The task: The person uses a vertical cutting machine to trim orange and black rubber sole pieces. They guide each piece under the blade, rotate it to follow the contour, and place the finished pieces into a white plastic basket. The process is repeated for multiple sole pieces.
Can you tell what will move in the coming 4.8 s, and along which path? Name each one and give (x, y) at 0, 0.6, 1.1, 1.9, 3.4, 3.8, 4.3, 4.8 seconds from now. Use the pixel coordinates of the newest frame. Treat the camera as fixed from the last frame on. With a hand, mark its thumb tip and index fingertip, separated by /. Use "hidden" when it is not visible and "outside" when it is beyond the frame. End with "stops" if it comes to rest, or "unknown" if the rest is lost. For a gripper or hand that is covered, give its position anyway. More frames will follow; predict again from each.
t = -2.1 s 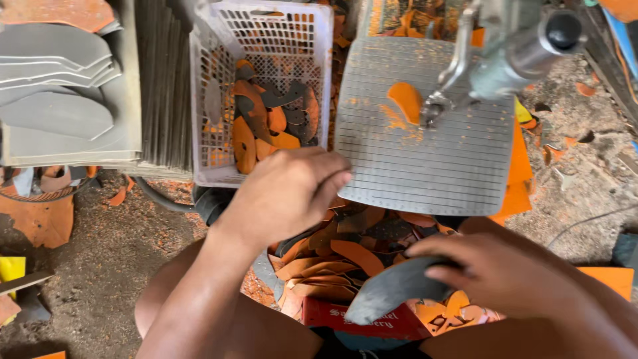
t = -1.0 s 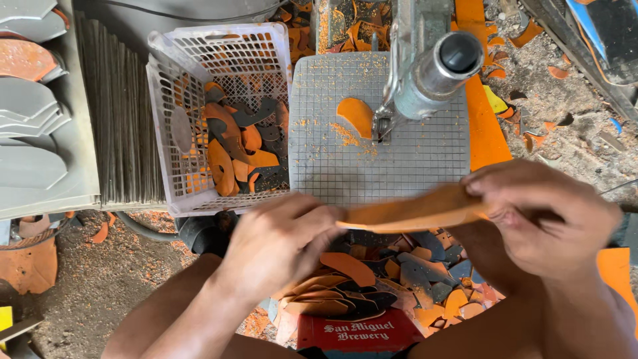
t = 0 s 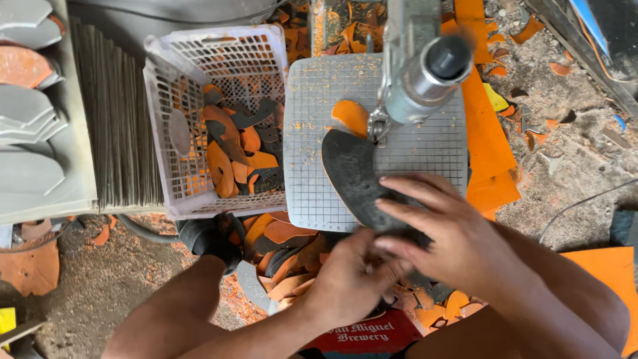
black and orange rubber sole piece with white smudge: (361, 189) (367, 182) (362, 186) (366, 172) (381, 162) (382, 159) (377, 158) (364, 165)
left hand: (407, 264)/(400, 255) (331, 201)/(337, 172) (354, 189)/(320, 131) (338, 190)/(339, 165) (366, 187)/(353, 161) (371, 182)/(355, 160) (366, 201)/(357, 161) (332, 201)/(334, 169)
right hand: (385, 247)/(381, 207) (418, 213)/(406, 191) (412, 219)/(407, 203) (419, 206)/(405, 182) (448, 152)/(432, 143) (440, 132)/(432, 123) (433, 145)/(427, 138) (393, 179)/(410, 147)

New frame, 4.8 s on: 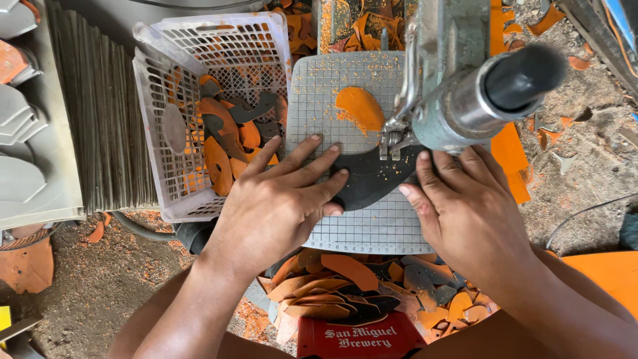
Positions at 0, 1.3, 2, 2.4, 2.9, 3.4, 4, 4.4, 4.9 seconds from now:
black and orange rubber sole piece with white smudge: (374, 176) (383, 165) (384, 145) (382, 148) (378, 141) (376, 132) (374, 124) (372, 119) (369, 114)
left hand: (338, 215)/(341, 180) (383, 220)/(364, 185) (409, 214)/(380, 179) (355, 138)/(355, 101) (372, 196)/(363, 146) (372, 193)/(362, 144) (369, 189)/(361, 143) (367, 185)/(359, 140) (366, 182)/(357, 137)
right hand: (405, 192)/(424, 157) (415, 163)/(414, 141) (417, 152)/(415, 120) (374, 217)/(406, 188) (392, 208)/(410, 178) (392, 202)/(412, 170) (399, 194)/(415, 163) (401, 188)/(414, 156) (405, 178)/(415, 149)

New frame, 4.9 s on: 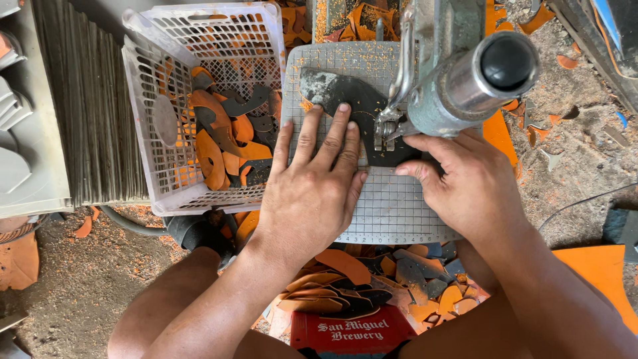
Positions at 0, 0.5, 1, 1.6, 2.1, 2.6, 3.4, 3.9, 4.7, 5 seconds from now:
black and orange rubber sole piece with white smudge: (365, 106) (361, 102) (357, 96) (353, 91) (347, 70) (185, 100) (204, 135) stops
black and orange rubber sole piece: hidden hidden hidden hidden hidden hidden (305, 337) (370, 187) (374, 170) (376, 166)
left hand: (361, 173)/(352, 127) (362, 174)/(349, 128) (361, 167)/(345, 124) (361, 159)/(343, 116) (319, 120)/(322, 71) (166, 148)/(118, 120) (227, 203)/(220, 182) (336, 215)/(334, 177) (348, 188)/(333, 158) (354, 191)/(330, 169)
right hand: (400, 169)/(410, 141) (406, 157)/(409, 139) (403, 149)/(419, 133) (415, 135)/(410, 132) (422, 115)/(427, 102) (420, 178)/(422, 171) outside/(335, 342) (411, 225)/(410, 203) (424, 195)/(410, 183) (430, 182)/(419, 173)

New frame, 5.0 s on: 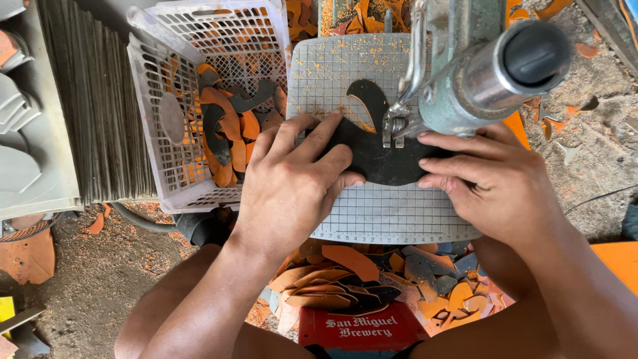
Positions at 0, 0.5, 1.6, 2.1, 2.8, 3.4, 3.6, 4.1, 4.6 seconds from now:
black and orange rubber sole piece: (384, 160) (389, 159) (392, 153) (380, 161) (387, 146) (388, 131) (385, 129) stops
small curved black rubber offcut: (371, 99) (371, 99) (371, 99) (371, 99) (371, 99) (371, 99) (371, 99) (342, 84) hidden
left hand: (362, 184)/(337, 163) (373, 190)/(348, 161) (396, 179)/(371, 157) (347, 206)/(347, 167) (382, 213)/(371, 180) (401, 208)/(385, 176) (406, 206)/(387, 176) (362, 153)/(354, 129) (359, 183)/(362, 141)
right hand: (440, 174)/(428, 166) (436, 161)/(442, 135) (467, 95)/(474, 93) (396, 187)/(419, 149) (413, 179)/(417, 139) (416, 164)/(417, 118) (418, 158)/(418, 103) (389, 190)/(415, 170) (389, 203)/(414, 172)

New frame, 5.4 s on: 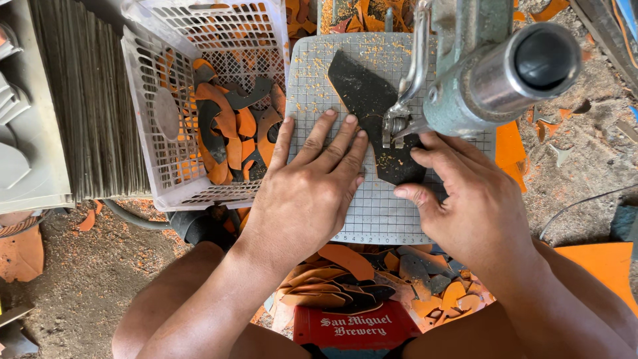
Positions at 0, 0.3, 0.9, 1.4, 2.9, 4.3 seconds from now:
black and orange rubber sole piece: (377, 116) (373, 110) (368, 107) (365, 101) (353, 83) (209, 114)
left hand: (355, 178)/(360, 135) (353, 177)/(360, 136) (342, 176)/(358, 137) (338, 175)/(359, 136) (337, 173)/(356, 133) (196, 150)/(162, 133)
right hand: (398, 191)/(420, 155) (402, 185)/(421, 149) (408, 178)/(425, 145) (409, 167)/(425, 140) (410, 137)/(429, 100) (327, 268)/(338, 243)

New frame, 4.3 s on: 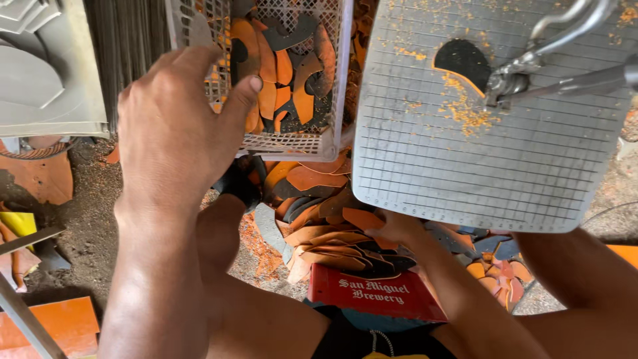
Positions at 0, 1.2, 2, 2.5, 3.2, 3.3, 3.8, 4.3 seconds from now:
orange rubber sole piece: (369, 225) hidden (498, 139) (495, 134) (489, 131) (489, 129) (489, 123) (489, 116)
left hand: (250, 87)/(213, 61) (282, 117)/(252, 87) (461, 188)/(458, 136) (461, 180)/(469, 127) (451, 160)/(458, 110) (446, 160)/(454, 102) (441, 140)/(449, 82) (432, 118)/(433, 61)
right hand: (355, 233)/(367, 210) (357, 238)/(342, 219) (530, 170)/(539, 115) (543, 154)/(553, 111) (529, 161)/(553, 112) (522, 164)/(552, 114) (512, 164)/(554, 117) (500, 160)/(550, 123)

